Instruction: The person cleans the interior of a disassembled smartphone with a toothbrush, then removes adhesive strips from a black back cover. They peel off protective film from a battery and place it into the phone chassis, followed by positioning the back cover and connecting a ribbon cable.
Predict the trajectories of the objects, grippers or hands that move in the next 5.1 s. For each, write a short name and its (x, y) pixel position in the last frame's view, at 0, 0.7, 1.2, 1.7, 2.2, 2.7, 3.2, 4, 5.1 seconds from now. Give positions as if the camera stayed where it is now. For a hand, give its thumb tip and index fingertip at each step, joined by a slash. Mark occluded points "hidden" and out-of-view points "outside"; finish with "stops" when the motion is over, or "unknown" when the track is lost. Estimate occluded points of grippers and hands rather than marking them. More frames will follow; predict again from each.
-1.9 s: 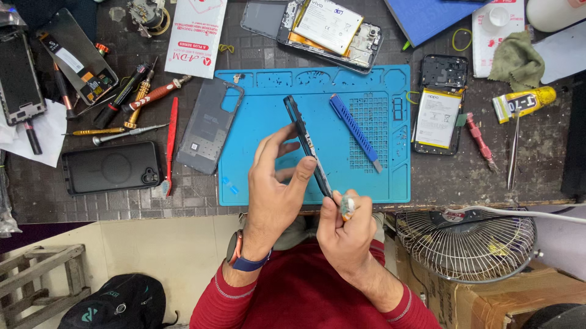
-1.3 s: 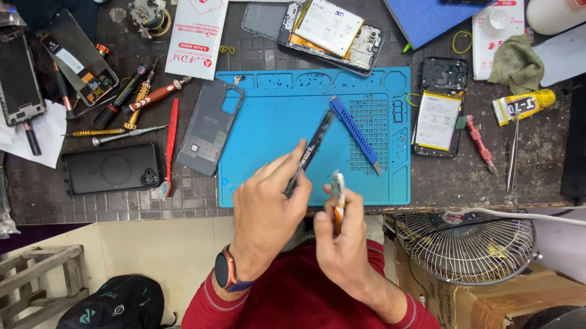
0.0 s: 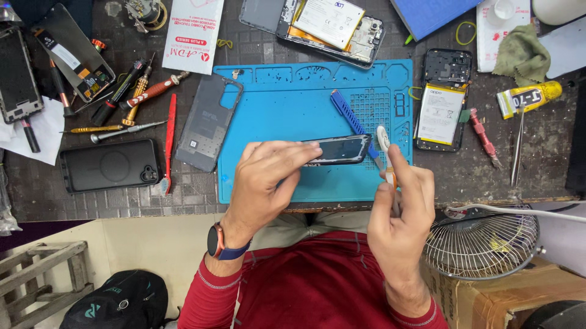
open smartphone chassis with orange ribbon cable: (328, 151) (317, 159) (318, 161) (310, 170) (317, 173) (316, 171) (317, 152) (321, 152) (297, 154)
orange and white toothbrush: (389, 169) (379, 179) (357, 183) (389, 184) (381, 188) (369, 186) (384, 177) (387, 165) (363, 183)
left hand: (294, 168)/(316, 151) (289, 162)/(305, 156) (288, 162)/(304, 156) (281, 164)/(294, 162) (288, 163)/(298, 164) (290, 163)/(299, 163) (296, 168)/(293, 140) (302, 158)/(304, 129) (283, 154)/(298, 123)
right hand: (388, 186)/(393, 150) (384, 195)/(386, 164) (362, 199)/(364, 170) (380, 196)/(405, 166) (374, 200)/(390, 172) (365, 197)/(375, 168) (377, 189)/(394, 155) (387, 181)/(394, 141) (372, 193)/(361, 171)

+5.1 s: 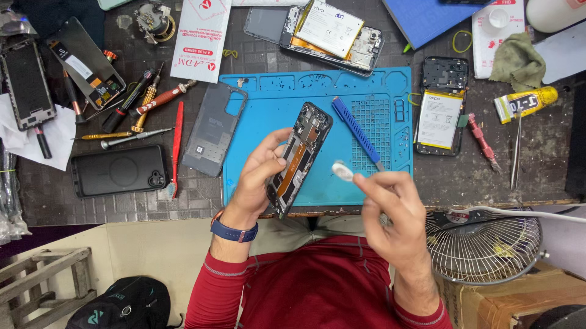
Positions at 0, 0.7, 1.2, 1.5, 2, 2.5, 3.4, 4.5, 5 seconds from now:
open smartphone chassis with orange ribbon cable: (299, 159) (294, 148) (301, 154) (302, 156) (296, 151) (296, 157) (298, 151) (310, 151) (307, 155)
orange and white toothbrush: (362, 186) (317, 208) (316, 207) (318, 208) (327, 211) (452, 151) hidden (514, 128) (514, 128)
left hand: (285, 159)/(299, 130) (282, 151)/(296, 130) (290, 149)/(304, 136) (290, 149)/(306, 140) (283, 143)/(298, 135) (277, 152)/(295, 125) (278, 147)/(293, 126) (294, 157)/(299, 139) (222, 132)/(209, 122)
right hand: (371, 195)/(359, 173) (320, 216)/(296, 203) (321, 214)/(296, 202) (321, 216)/(300, 201) (331, 219)/(315, 202) (449, 165)/(467, 131) (458, 126)/(482, 92) (344, 179)/(344, 151) (331, 174)/(329, 149)

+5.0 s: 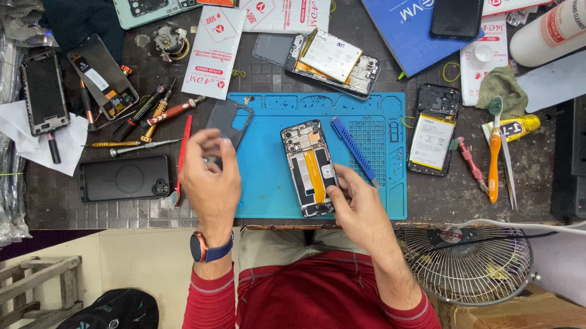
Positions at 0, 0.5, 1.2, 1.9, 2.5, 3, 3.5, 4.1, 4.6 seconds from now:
black phone back cover: (225, 131) (219, 128) (235, 130) (335, 171) (328, 210) (331, 205) (320, 200) (335, 201) (346, 194)
white packet with red print: (213, 52) (213, 52) (226, 71) (231, 90) stops
left hand: (232, 145)/(219, 136) (243, 146)/(205, 121) (223, 139)/(223, 128) (332, 196)/(326, 150) (322, 197)/(358, 203) (333, 200)/(344, 217) (298, 185)/(358, 185) (330, 200)/(362, 177) (345, 211)/(362, 188)
right hand: (332, 188)/(330, 166) (322, 188)/(335, 158) (320, 194)/(327, 167) (343, 203)/(345, 191) (363, 171)/(367, 157) (365, 163)/(373, 157) (461, 149)/(441, 167) (366, 163)/(374, 152) (369, 165)/(375, 162)

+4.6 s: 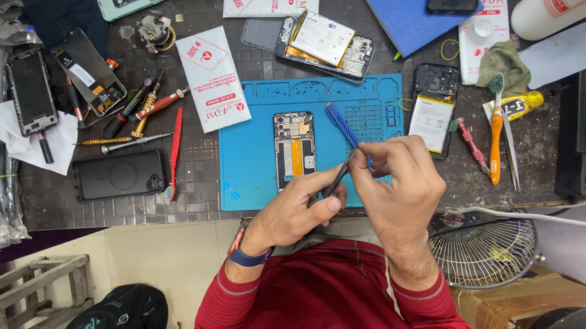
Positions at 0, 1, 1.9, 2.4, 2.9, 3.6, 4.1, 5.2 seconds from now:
black phone back cover: (334, 185) (310, 182) (290, 149) (296, 152) (291, 153) (288, 154) (318, 154) (333, 147)
left hand: (336, 201)/(355, 176) (290, 165)/(353, 158) (261, 129)/(323, 114) (271, 133)/(329, 118) (277, 151)/(323, 116) (261, 151)/(317, 117) (287, 157)/(328, 137) (326, 165)/(325, 157)
right hand: (361, 152)/(367, 149) (374, 148)/(374, 137) (330, 200)/(327, 192) (355, 188)/(349, 192) (377, 209)/(370, 216) (376, 194)/(380, 183) (341, 197)/(341, 193) (337, 190)/(348, 193)

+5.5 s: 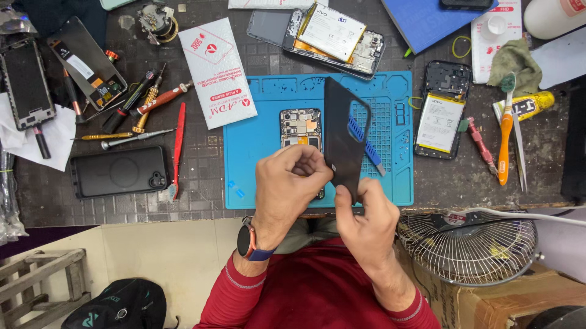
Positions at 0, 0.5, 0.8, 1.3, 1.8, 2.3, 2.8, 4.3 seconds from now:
black phone back cover: (344, 142) (386, 124) (389, 129) (367, 135) (386, 123) (328, 125) (301, 114) (296, 116)
left hand: (323, 164)/(320, 158) (306, 146)/(307, 147) (333, 168)/(332, 160) (326, 168)/(323, 164) (300, 154)/(296, 159) (297, 132)/(326, 114) (273, 107)/(334, 101) (270, 114)/(316, 101)
right hand: (340, 186)/(350, 191) (367, 173)/(367, 163) (362, 179)/(365, 168) (345, 183)/(353, 187) (368, 173)/(364, 168) (345, 166)/(336, 157) (303, 176)/(304, 170) (301, 175)/(301, 171)

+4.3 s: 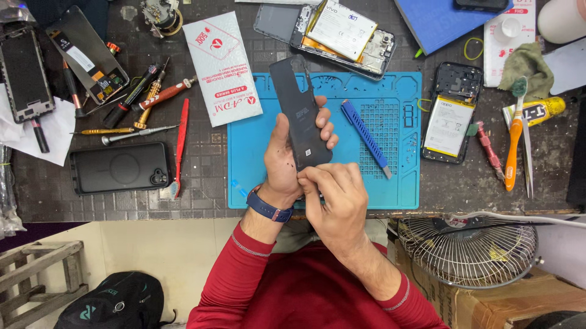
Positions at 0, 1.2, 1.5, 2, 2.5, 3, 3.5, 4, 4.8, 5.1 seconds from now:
black phone back cover: (300, 114) (299, 115) (302, 114) (303, 117) (296, 120) (291, 120) (283, 120) (286, 119) (309, 124) (300, 122)
left hand: (274, 112)/(321, 99) (277, 114)/(320, 101) (279, 115)/(322, 101) (277, 114)/(322, 98) (270, 119)/(318, 101) (275, 142)/(314, 102) (257, 134)/(310, 107) (251, 123)/(311, 103) (278, 117)/(339, 116) (268, 115)/(327, 110)
right hand: (303, 175)/(304, 171) (304, 174)/(304, 169) (305, 174)/(306, 169) (305, 175)/(306, 170) (312, 182)/(320, 165) (310, 181)/(314, 179) (312, 178)/(309, 182) (366, 183)/(354, 191) (323, 178)/(326, 174) (334, 181)/(340, 180)

